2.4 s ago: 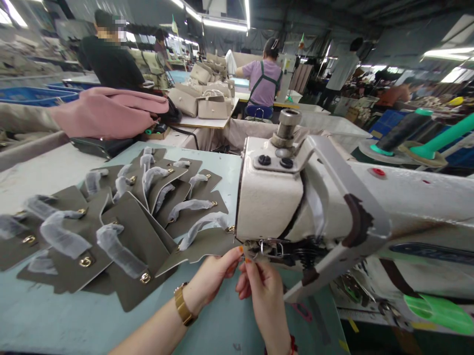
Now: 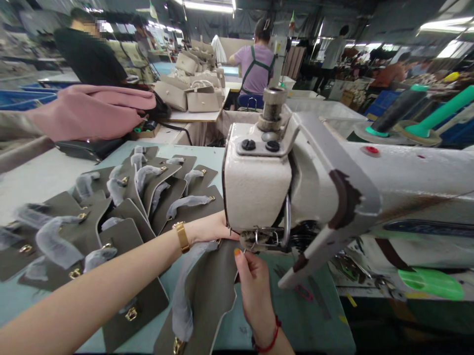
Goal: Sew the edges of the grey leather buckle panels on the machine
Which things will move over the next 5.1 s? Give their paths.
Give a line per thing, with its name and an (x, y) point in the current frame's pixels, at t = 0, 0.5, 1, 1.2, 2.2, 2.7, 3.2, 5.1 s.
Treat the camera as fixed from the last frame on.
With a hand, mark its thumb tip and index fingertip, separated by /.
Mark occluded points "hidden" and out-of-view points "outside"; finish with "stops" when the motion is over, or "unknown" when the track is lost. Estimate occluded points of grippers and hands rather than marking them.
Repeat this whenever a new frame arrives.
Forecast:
grey leather panel with gold buckles and wrapped handle: (207, 291) (230, 304) (232, 298) (229, 301) (231, 300) (234, 311) (233, 305) (231, 284)
right hand: (237, 251)/(241, 273) (247, 250)/(244, 264) (248, 273)/(255, 294) (247, 267)/(253, 290) (248, 269)/(257, 293) (245, 283)/(244, 298) (247, 283)/(245, 302) (244, 255)/(243, 270)

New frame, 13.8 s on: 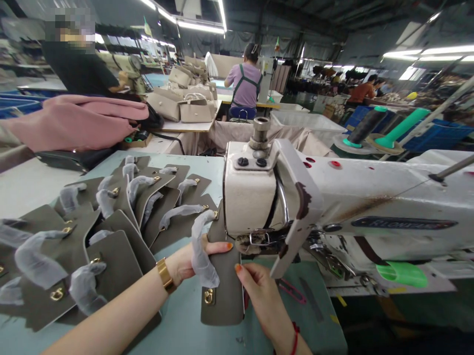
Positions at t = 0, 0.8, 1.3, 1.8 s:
left hand: (229, 249)/(233, 244) (232, 245)/(237, 242) (232, 243)/(238, 236) (231, 240)/(237, 234)
right hand: (237, 264)/(240, 287) (236, 264)/(242, 286) (238, 258)/(242, 279) (239, 257)/(244, 277)

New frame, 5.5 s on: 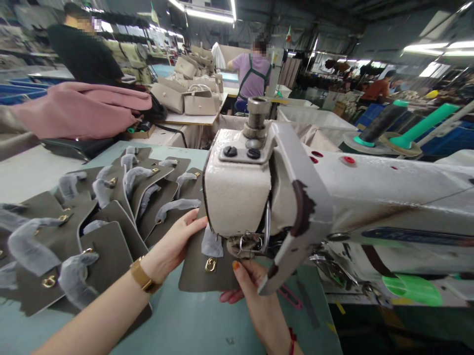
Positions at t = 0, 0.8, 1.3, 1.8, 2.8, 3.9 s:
right hand: (234, 261)/(227, 275) (229, 283)/(225, 304) (235, 274)/(226, 297) (235, 278)/(228, 299) (231, 273)/(228, 284) (242, 271)/(231, 303)

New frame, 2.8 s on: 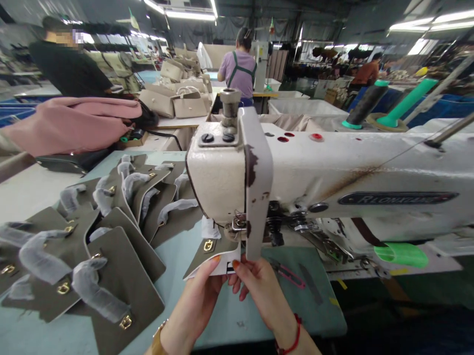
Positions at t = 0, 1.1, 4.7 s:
grey leather panel with gold buckles and wrapped handle: (215, 231) (213, 227) (208, 215)
left hand: (221, 255)/(232, 266) (221, 264)/(222, 265) unknown
right hand: (233, 259)/(232, 270) (243, 255)/(236, 285) (233, 237)/(233, 253)

